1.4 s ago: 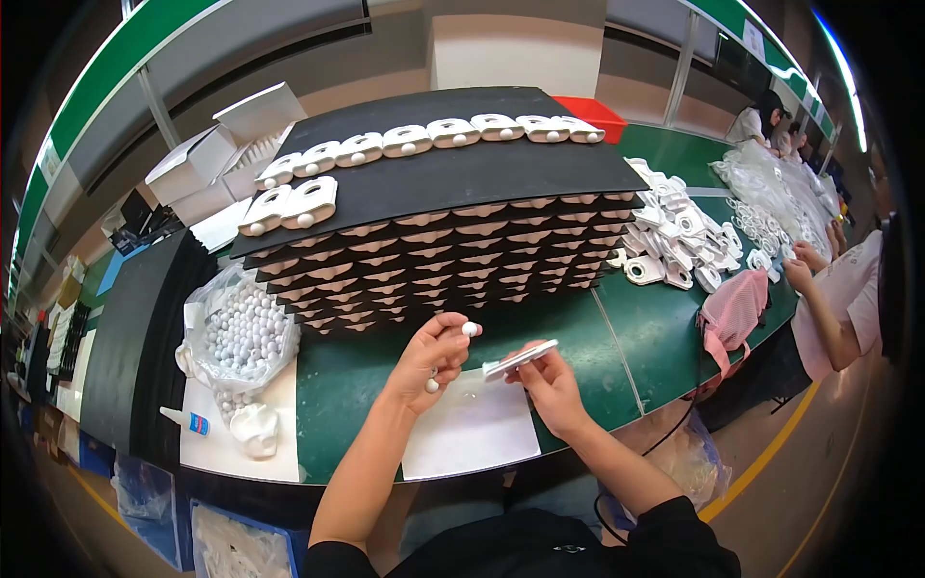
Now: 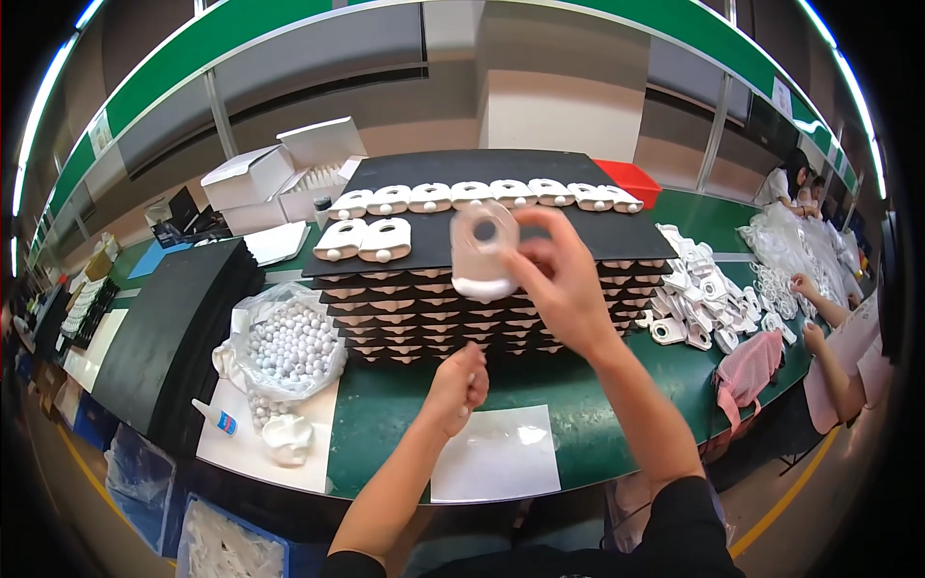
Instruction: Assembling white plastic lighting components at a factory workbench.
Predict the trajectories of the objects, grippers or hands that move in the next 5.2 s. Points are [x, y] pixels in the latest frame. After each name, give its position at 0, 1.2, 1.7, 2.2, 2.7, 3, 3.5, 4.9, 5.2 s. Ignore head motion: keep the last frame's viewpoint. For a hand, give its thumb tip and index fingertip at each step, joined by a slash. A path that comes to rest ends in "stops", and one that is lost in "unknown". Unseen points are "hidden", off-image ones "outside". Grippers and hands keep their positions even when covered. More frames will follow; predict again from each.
white plastic housing: [484, 250] [436, 235] stops
white plastic housing: hidden [670, 331] [648, 390] [640, 405] [575, 417] [523, 422] [512, 429] [527, 413] [543, 380]
small white ball: [484, 296] [439, 250] stops
small white ball: hidden [474, 365] [491, 362] [500, 364] [496, 362] [493, 357] [497, 360] [490, 361] [493, 370]
left hand: [483, 357]/[482, 366] [464, 349]/[480, 362] [487, 364]/[493, 354] [498, 368]/[502, 360] [492, 368]/[499, 354] [490, 362]/[494, 357] [493, 367]/[498, 353] [489, 366]/[489, 361] [492, 375]/[493, 362]
right hand: [512, 263]/[512, 232] [677, 350]/[674, 330] [666, 391]/[661, 369] [655, 415]/[657, 389] [588, 423]/[588, 416] [535, 431]/[534, 421] [526, 435]/[525, 424] [534, 420]/[534, 408] [548, 389]/[546, 371]

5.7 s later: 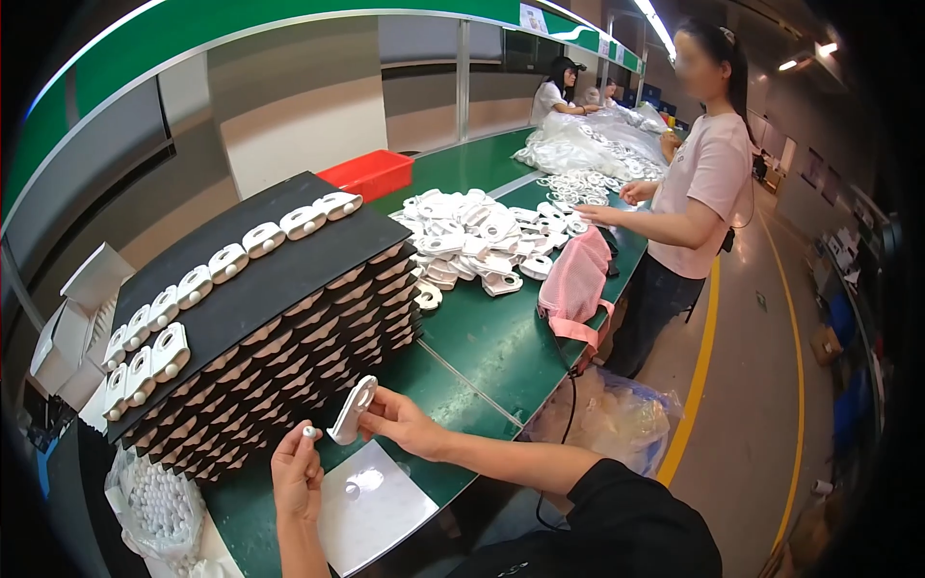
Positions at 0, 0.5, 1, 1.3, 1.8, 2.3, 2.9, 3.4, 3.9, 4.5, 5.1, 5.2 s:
white plastic housing: [354, 409] [365, 406] [357, 417] [332, 427] [213, 316] stops
white plastic housing: hidden hidden hidden hidden hidden hidden [463, 346] [459, 371] [374, 451] [360, 477] [376, 441] [382, 421]
small white ball: [311, 432] [334, 436] [346, 450] [309, 460] [215, 334] stops
small white ball: hidden hidden hidden hidden hidden [288, 439] [299, 431] [312, 431] [306, 424] [303, 426] [319, 429] [330, 434]
left hand: [307, 438]/[308, 426] [343, 446]/[335, 431] [364, 456]/[343, 432] [351, 451]/[315, 417] [302, 443]/[300, 419] [268, 429]/[293, 435] [295, 431]/[303, 426] [309, 437]/[312, 420] [308, 431]/[311, 418] [305, 434]/[307, 418] [326, 439]/[319, 421] [339, 444]/[328, 429]
right hand: [359, 420]/[347, 404] [371, 414]/[361, 403] [369, 424]/[357, 413] [345, 423]/[331, 403] [220, 300]/[231, 292] [425, 230]/[422, 219] [471, 366]/[463, 352] [488, 381]/[465, 373] [394, 450]/[384, 442] [377, 469]/[371, 462] [381, 447]/[374, 441] [387, 425]/[376, 420]

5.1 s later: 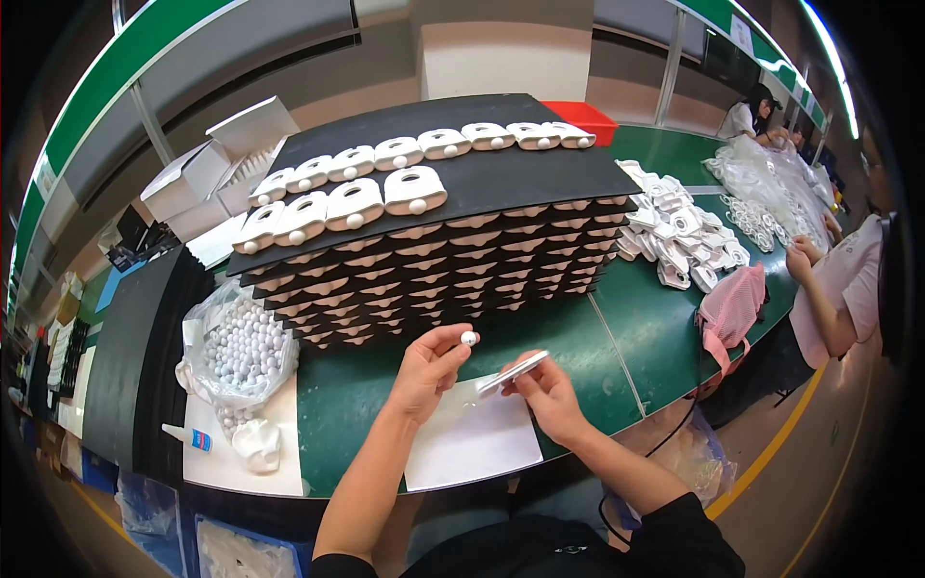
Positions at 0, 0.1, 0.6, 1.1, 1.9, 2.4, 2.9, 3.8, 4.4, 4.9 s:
white plastic housing: [513, 371] [529, 354] [528, 350] [508, 359] [471, 175] stops
white plastic housing: hidden hidden hidden hidden hidden hidden [617, 275] [594, 344] [479, 394] [477, 401]
small white ball: [468, 338] [477, 347] [491, 363] [479, 384] [477, 192] stops
left hand: [468, 350]/[466, 330] [478, 360]/[472, 342] [495, 380]/[487, 360] [498, 410]/[479, 389] [431, 363]/[427, 333] [425, 327]/[438, 327] [411, 319]/[427, 339] [432, 325]/[445, 315] [436, 329]/[444, 321] [442, 331]/[448, 313]
right hand: [514, 379]/[509, 371] [530, 360]/[521, 352] [533, 354]/[524, 344] [519, 364]/[510, 350] [491, 159]/[494, 162] [618, 239]/[619, 221] [626, 293]/[635, 289] [595, 363]/[594, 346] [495, 400]/[490, 390] [496, 403]/[493, 394]

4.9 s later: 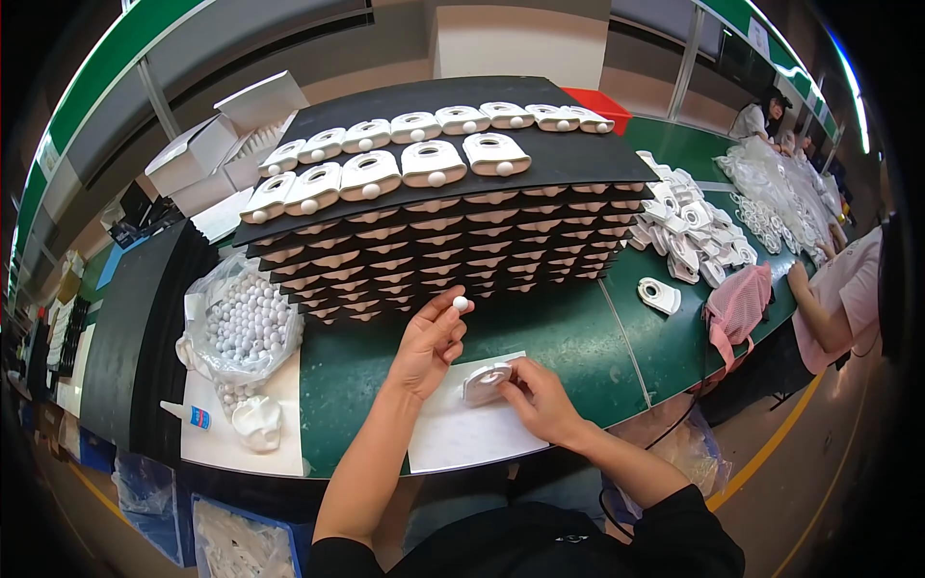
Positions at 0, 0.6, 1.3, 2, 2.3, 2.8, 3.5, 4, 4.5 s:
white plastic housing: [487, 383] [551, 333] [545, 335] [559, 271] [568, 130] [540, 149] stops
small white ball: [460, 303] [495, 334] [504, 348] [516, 301] [582, 156] [555, 163] stops
left hand: [455, 310]/[462, 292] [491, 340]/[492, 325] [506, 363]/[500, 341] [499, 365]/[497, 329] [475, 317]/[484, 313] [457, 303]/[474, 310] [270, 298]/[270, 291] [288, 314]/[266, 280] [240, 283]/[238, 285]
right hand: [506, 386]/[503, 376] [551, 339]/[542, 329] [546, 342]/[538, 331] [567, 285]/[564, 260] [581, 120]/[580, 108] [657, 159]/[654, 147] [659, 296]/[669, 289] [651, 292]/[654, 299] [655, 292]/[660, 304]

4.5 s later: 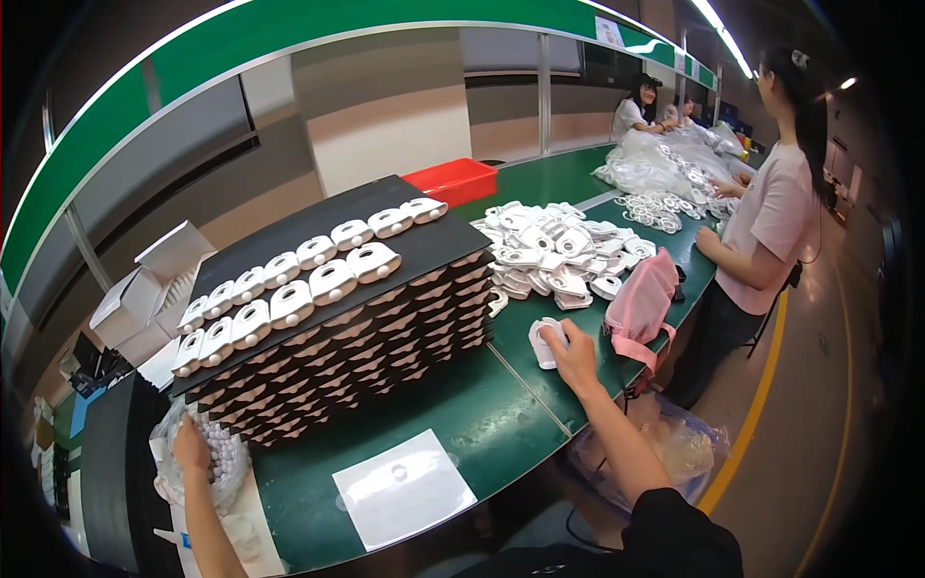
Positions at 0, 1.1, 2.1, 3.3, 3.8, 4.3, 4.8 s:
white plastic housing: [546, 342] [524, 343] [412, 462] [445, 412] [443, 410] [440, 411] [436, 415]
small white ball: hidden hidden [349, 411] [378, 419] [394, 428] [396, 434] [405, 439]
left hand: [193, 424]/[192, 426] [347, 410]/[355, 404] [350, 413]/[361, 405] [387, 422]/[393, 409] [411, 440]/[404, 423] [416, 447]/[403, 433] [424, 453]/[408, 441]
right hand: [546, 331]/[559, 338] [529, 349]/[543, 349] [428, 460]/[423, 451] [446, 419]/[439, 408] [446, 416]/[440, 409] [444, 417]/[436, 409] [442, 421]/[432, 411]

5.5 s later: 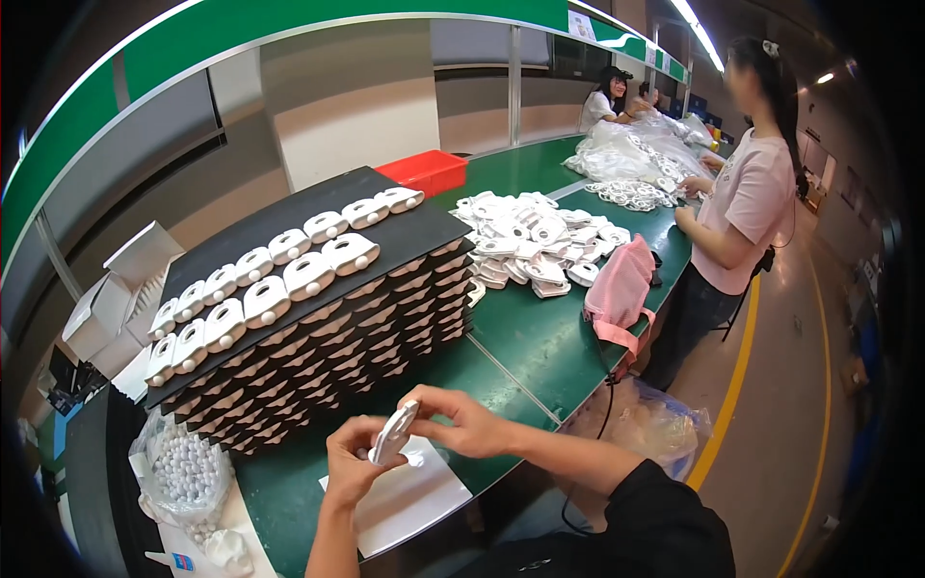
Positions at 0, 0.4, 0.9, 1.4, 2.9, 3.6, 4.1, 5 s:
white plastic housing: [393, 432] [416, 210] [398, 235] stops
white plastic housing: hidden hidden hidden [485, 302] [399, 453] [399, 465] [425, 411] [418, 406]
small white ball: [374, 455] [390, 357] [412, 245] stops
small white ball: hidden hidden hidden [342, 414] [351, 403] [350, 404] [374, 415] [403, 433]
left hand: [412, 464]/[383, 423] [349, 419]/[350, 405] [339, 411]/[351, 409] [328, 406]/[351, 407] [344, 408]/[356, 401] [349, 410]/[352, 402] [374, 424]/[372, 405] [411, 444]/[400, 432]
right hand: [413, 427]/[403, 414] [434, 206]/[435, 189] [446, 191]/[447, 191] [489, 321]/[491, 311] [416, 456]/[412, 452] [415, 460]/[410, 452] [425, 423]/[415, 418] [427, 416]/[417, 410]

